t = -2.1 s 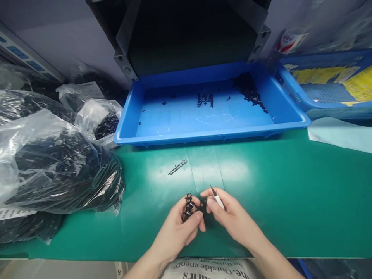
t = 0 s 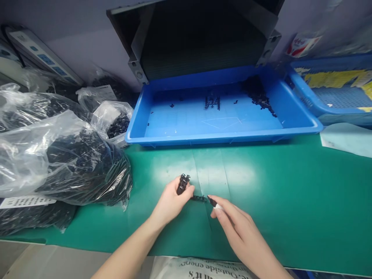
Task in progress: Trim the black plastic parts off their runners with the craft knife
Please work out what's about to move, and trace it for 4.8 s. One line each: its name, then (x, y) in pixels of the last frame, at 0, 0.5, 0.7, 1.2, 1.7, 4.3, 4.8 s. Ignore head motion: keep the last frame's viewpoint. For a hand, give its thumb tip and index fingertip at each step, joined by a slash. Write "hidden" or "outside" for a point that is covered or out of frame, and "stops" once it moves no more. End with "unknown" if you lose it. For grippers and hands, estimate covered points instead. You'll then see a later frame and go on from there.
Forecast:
white craft knife: (216, 206) (229, 209) (229, 208) (220, 206) (219, 210) hidden outside
bunch of black plastic parts: (183, 184) (193, 194) (198, 204) (198, 200) (200, 202) hidden hidden
black plastic runner with parts: (212, 102) (212, 102) (212, 102) (212, 102) (212, 102) (214, 103) (253, 187)
left hand: (192, 183)/(188, 191) (190, 197)/(192, 195) (202, 208)/(199, 205) (209, 202)/(204, 197) (210, 202)/(205, 203) (212, 105)/(213, 103) (283, 208)/(271, 206)
right hand: (218, 209)/(206, 198) (222, 206)/(215, 196) (216, 205)/(212, 198) (220, 209)/(209, 195) (220, 212)/(208, 195) unknown

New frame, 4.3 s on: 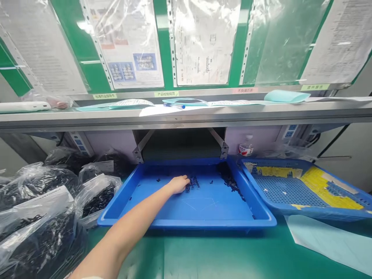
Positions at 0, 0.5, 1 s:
black plastic runner with parts: (192, 183) outside outside
left hand: (188, 187)/(189, 185) outside outside

